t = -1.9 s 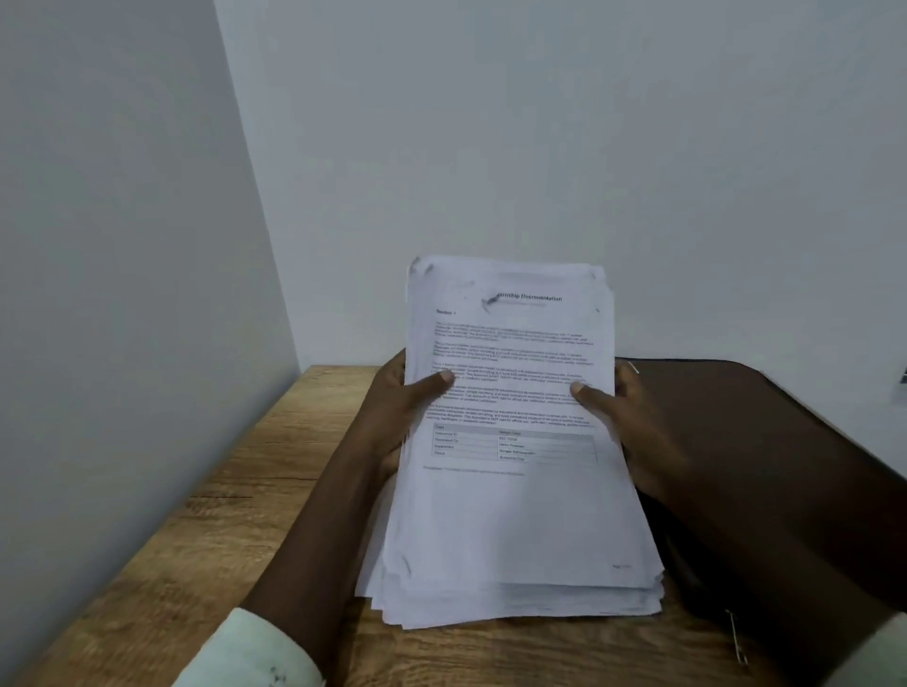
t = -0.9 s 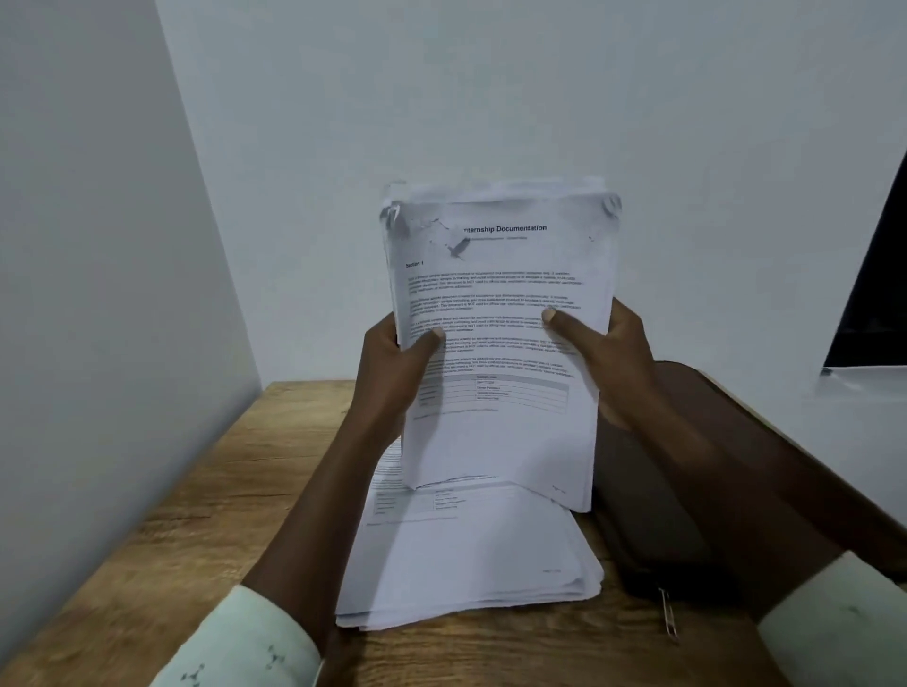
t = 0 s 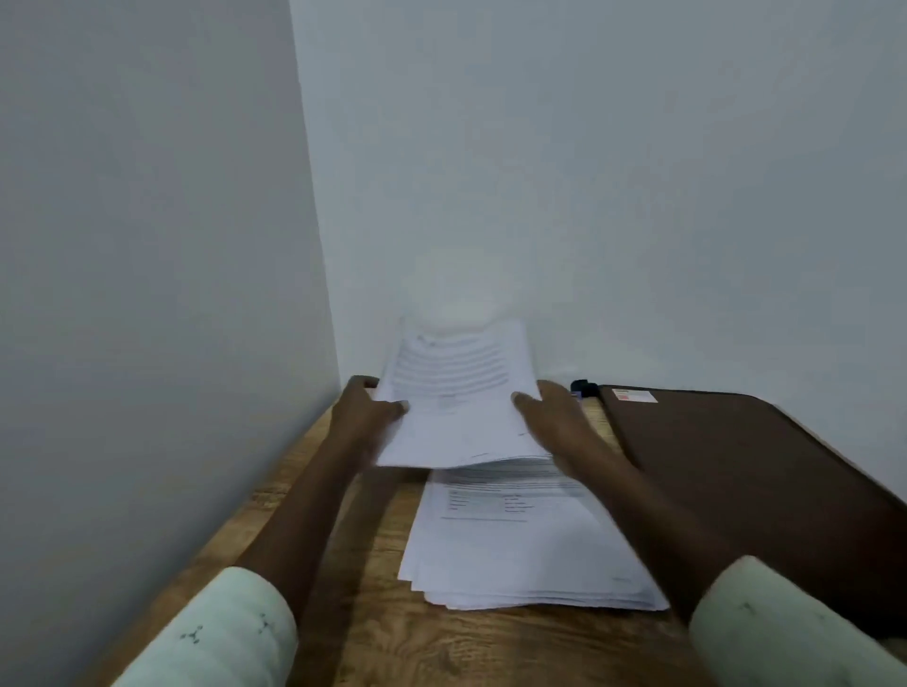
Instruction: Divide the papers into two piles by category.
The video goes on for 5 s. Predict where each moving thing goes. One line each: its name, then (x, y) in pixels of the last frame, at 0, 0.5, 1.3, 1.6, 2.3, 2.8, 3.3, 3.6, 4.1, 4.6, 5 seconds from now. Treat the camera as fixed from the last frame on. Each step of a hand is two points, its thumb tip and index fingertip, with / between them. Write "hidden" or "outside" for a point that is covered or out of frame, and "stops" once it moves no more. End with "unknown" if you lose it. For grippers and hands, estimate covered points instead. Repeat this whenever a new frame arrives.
internship documentation paper stack: (459, 397) (359, 444) (342, 434) stops
education transcript papers with title page: (524, 527) (524, 527) (524, 527) (526, 496) (562, 441) (559, 474) (560, 486) (586, 470) (610, 477) (609, 461) (583, 461)
bunch of untitled printed pages: hidden hidden hidden hidden hidden hidden hidden hidden (480, 496) (598, 594) (598, 594)
printed section sheet: hidden hidden hidden hidden hidden hidden hidden hidden (469, 467) (470, 470) (460, 444)
left hand: (411, 408)/(388, 390) (293, 452)/(291, 421) (385, 406)/(393, 399) (468, 442)/(457, 418) (491, 428)/(496, 417) (470, 410)/(472, 402) (482, 420)/(485, 405) (468, 415)/(473, 403) (454, 418)/(425, 374) (451, 411)/(450, 422) (426, 393)/(427, 402)
right hand: (516, 393)/(516, 391) (412, 457)/(424, 437) (509, 403)/(523, 420) (559, 449)/(588, 431) (592, 425)/(586, 404) (593, 423)/(583, 409) (584, 428)/(596, 413) (621, 407)/(607, 421) (651, 416)/(643, 403) (653, 408)/(638, 399) (638, 412)/(624, 395)

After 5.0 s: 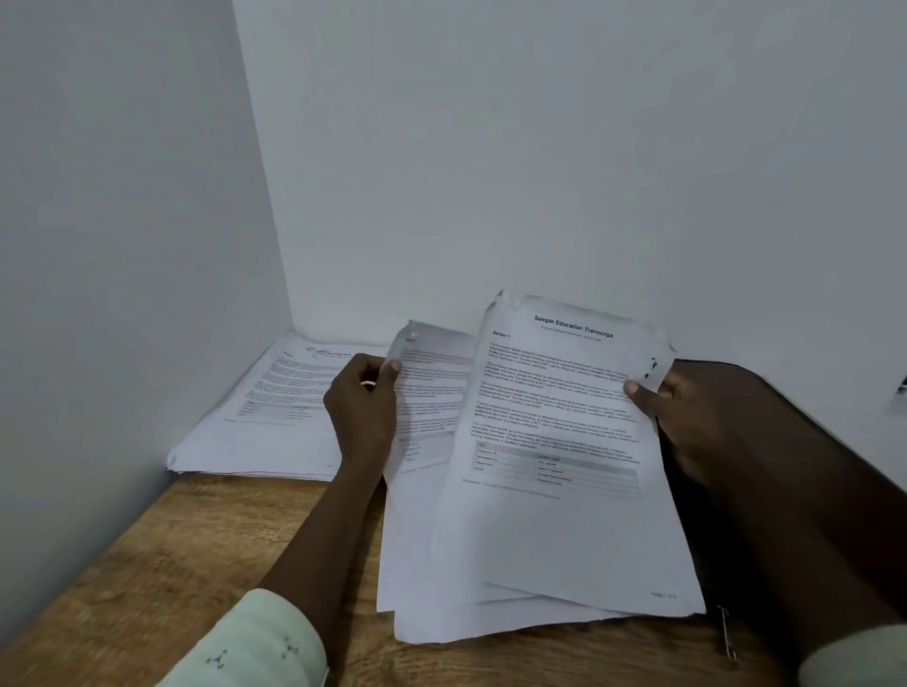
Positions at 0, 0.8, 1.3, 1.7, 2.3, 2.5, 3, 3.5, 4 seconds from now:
education transcript papers with title page: (567, 453) (526, 445) (749, 414) (799, 466) (829, 476) (831, 481) (889, 478) (889, 478) (793, 480)
printed section sheet: (429, 418) (471, 412) (500, 408) (450, 440) (501, 445) (518, 462) (531, 476) (577, 458) (532, 457)
left hand: (392, 362)/(393, 372) (444, 362)/(454, 356) (423, 299)/(441, 313) (409, 327)/(413, 355) (454, 339)/(455, 365) (467, 360)/(472, 377) (475, 416)/(488, 386) (503, 394)/(509, 367) (482, 415)/(486, 396)
right hand: (629, 387)/(612, 365) (587, 363)/(585, 357) (757, 341)/(763, 360) (801, 401)/(824, 424) (814, 411)/(825, 434) (811, 401)/(817, 417) (763, 365)/(766, 360) (637, 385)/(631, 384) (737, 437)/(808, 425)

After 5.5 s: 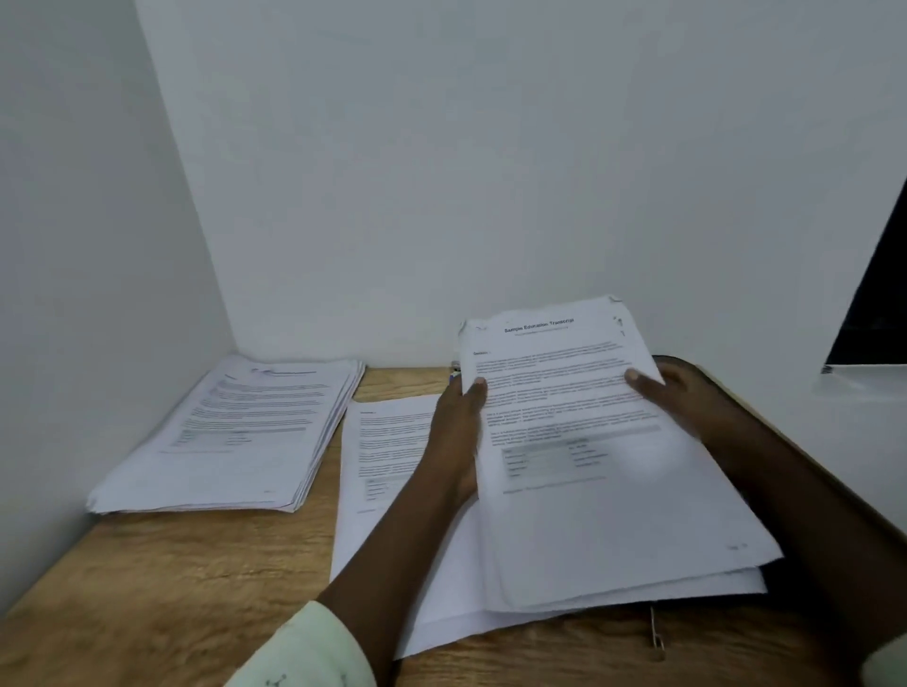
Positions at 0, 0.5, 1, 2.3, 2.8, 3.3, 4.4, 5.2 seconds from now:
education transcript papers with title page: (588, 446) (580, 435) (694, 457) (635, 468) stops
bunch of untitled printed pages: (404, 503) (404, 503) (446, 522) (426, 519) (414, 458) (410, 473) (312, 317) (348, 528)
printed section sheet: hidden hidden hidden hidden hidden hidden (419, 409) (466, 387)
left hand: (488, 386)/(500, 372) (497, 375)/(502, 388) (365, 418)/(356, 413) (379, 421)/(346, 392) (348, 360)/(363, 348) (333, 367)/(343, 358) (275, 406)/(287, 402) (369, 391)/(372, 397)
right hand: (620, 377)/(609, 380) (621, 394)/(609, 374) (704, 429)/(718, 431) (467, 413)/(476, 405) (511, 352)/(519, 350) (555, 348)/(536, 339) (533, 349)/(524, 327) (535, 267)/(531, 262)

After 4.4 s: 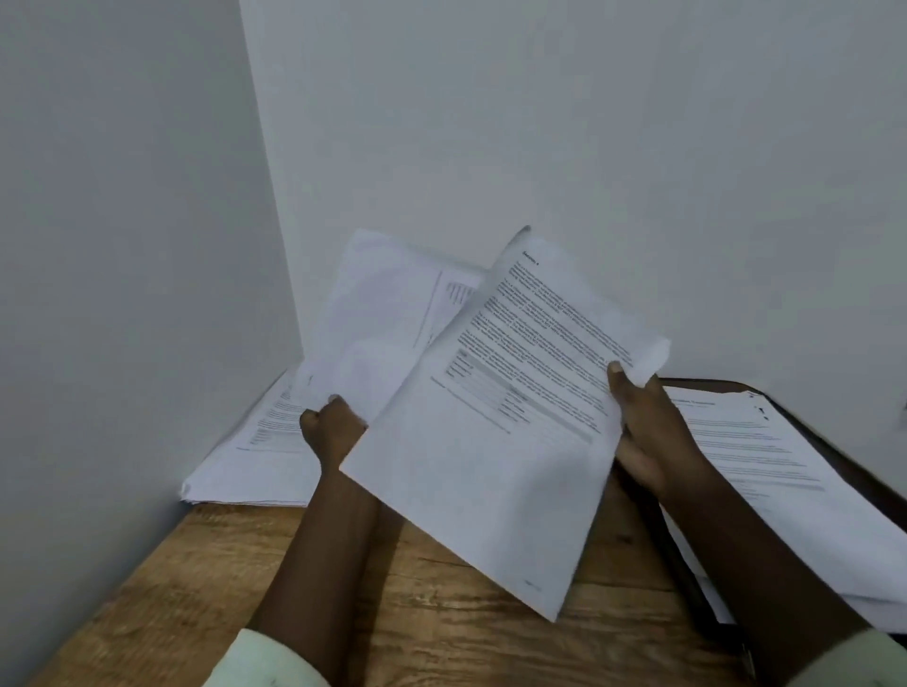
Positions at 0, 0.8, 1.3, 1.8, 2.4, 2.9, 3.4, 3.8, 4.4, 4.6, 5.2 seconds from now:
education transcript papers with title page: (772, 489) (772, 489) (772, 489) (772, 489) (772, 489) (772, 489) (772, 489) (772, 489) (772, 489) (772, 489) (906, 526)
bunch of untitled printed pages: (397, 326) (443, 528) (434, 394) (423, 383) (431, 398) (418, 398) (534, 412) (537, 452) (562, 528) stops
printed section sheet: hidden hidden hidden hidden hidden (377, 337) (420, 412) (397, 382) (327, 301) (440, 393) (540, 461)
printed section sheet: (510, 418) (571, 398) (604, 404) (536, 415) (566, 389) (546, 397) (539, 409) (536, 447) (561, 524) stops
left hand: (350, 409)/(359, 406) (445, 399)/(445, 405) (402, 377)/(407, 378) (445, 392)/(443, 387) (393, 376)/(411, 368) (406, 370)/(410, 360) (394, 373)/(364, 339) (339, 364)/(331, 321) (320, 360)/(315, 363) (378, 383)/(370, 390) (465, 423)/(466, 409)
right hand: (606, 366)/(596, 344) (614, 285)/(608, 280) (669, 316)/(667, 310) (600, 320)/(611, 321) (647, 305)/(647, 324) (625, 311)/(616, 311) (623, 325)/(617, 318) (591, 354)/(593, 356) (594, 364)/(603, 341) (638, 389)/(666, 378) (675, 411)/(691, 420)

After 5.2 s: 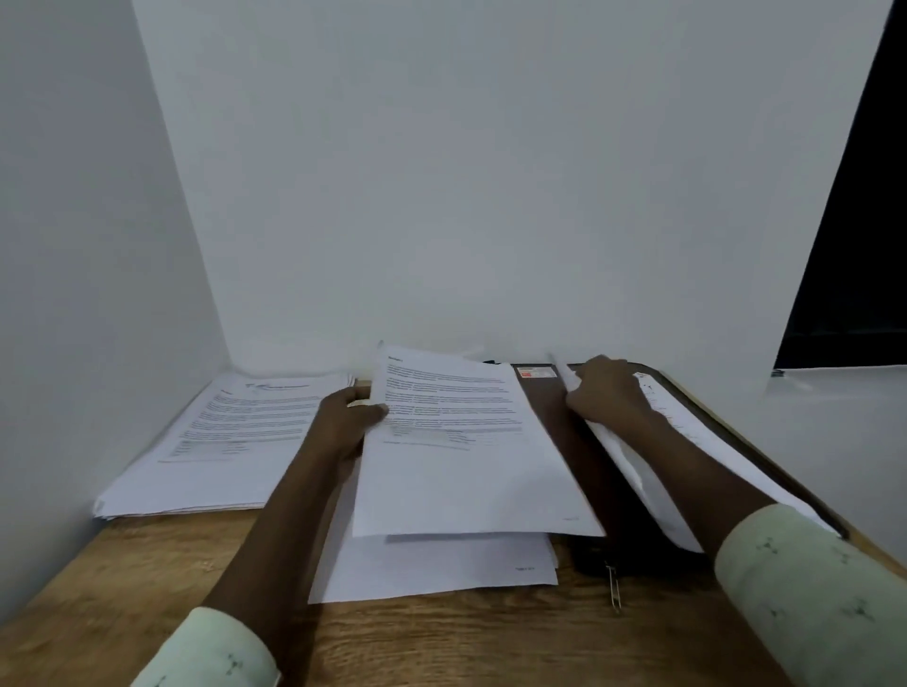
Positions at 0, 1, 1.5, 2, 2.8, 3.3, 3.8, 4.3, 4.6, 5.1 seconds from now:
education transcript papers with title page: (680, 453) (546, 461) (515, 402) (541, 306) (633, 437) (614, 431) (614, 431) (614, 431) (625, 432) (548, 437)
printed section sheet: (456, 446) (458, 487) hidden hidden hidden hidden hidden hidden hidden hidden
printed section sheet: (432, 564) (432, 564) (432, 564) (432, 564) (432, 564) (432, 564) (407, 452) (412, 473) (436, 467) (437, 469)
left hand: (385, 416)/(387, 404) (480, 453)/(485, 427) (470, 386)/(471, 363) (493, 313)/(479, 297) (391, 390)/(386, 391) (383, 443)/(355, 413) (339, 390)/(338, 404) (350, 405)/(339, 420) (364, 411)/(369, 406) (400, 394)/(419, 385)
right hand: (571, 390)/(583, 397) (521, 383)/(524, 385) (543, 354)/(535, 349) (581, 288)/(573, 272) (674, 419)/(683, 419) (505, 380)/(510, 365) (453, 375)/(466, 358) (538, 371)/(560, 356) (523, 419)/(553, 403) (465, 403)/(463, 395)

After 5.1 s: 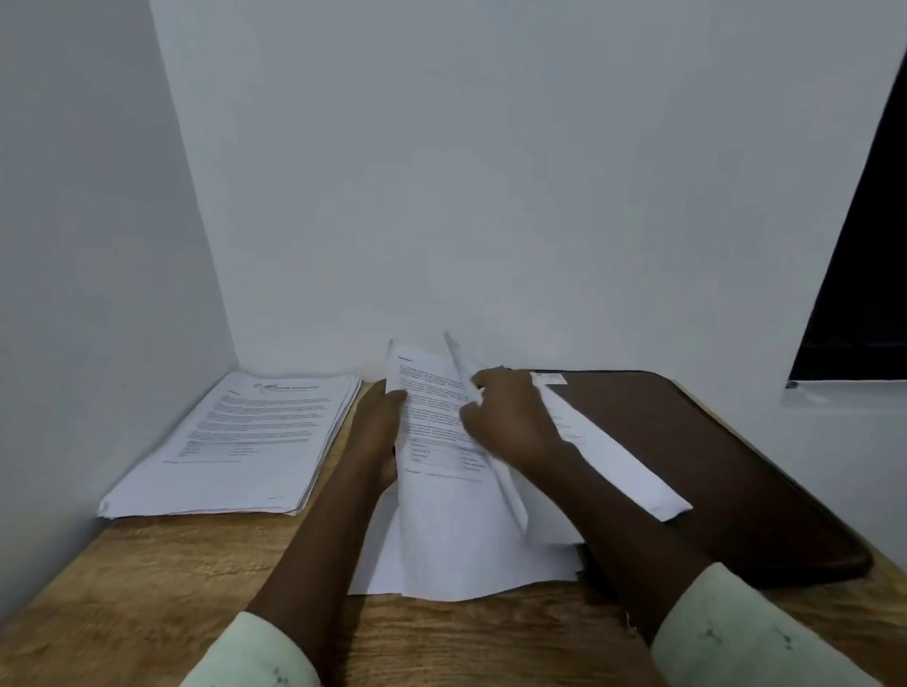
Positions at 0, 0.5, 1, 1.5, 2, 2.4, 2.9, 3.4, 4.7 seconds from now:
education transcript papers with title page: (567, 446) (454, 416) (436, 316) (535, 324) (641, 455) stops
printed section sheet: hidden hidden (451, 511) (451, 511) (451, 511) (451, 511) (430, 475) (378, 430) (382, 445)
left hand: (410, 396)/(429, 388) (379, 370)/(392, 361) (385, 277)/(388, 269) (477, 306)/(481, 297) (401, 407)/(402, 405) (388, 436)/(370, 429) (370, 428)/(363, 421) (351, 389)/(350, 394) (366, 435)/(367, 429)
right hand: (476, 407)/(474, 398) (483, 346)/(536, 310) (497, 282)/(491, 273) (586, 266)/(588, 267) (671, 431)/(689, 432) (621, 383)/(637, 364) (511, 385)/(523, 370) (471, 398)/(507, 381) (585, 360)/(601, 357)

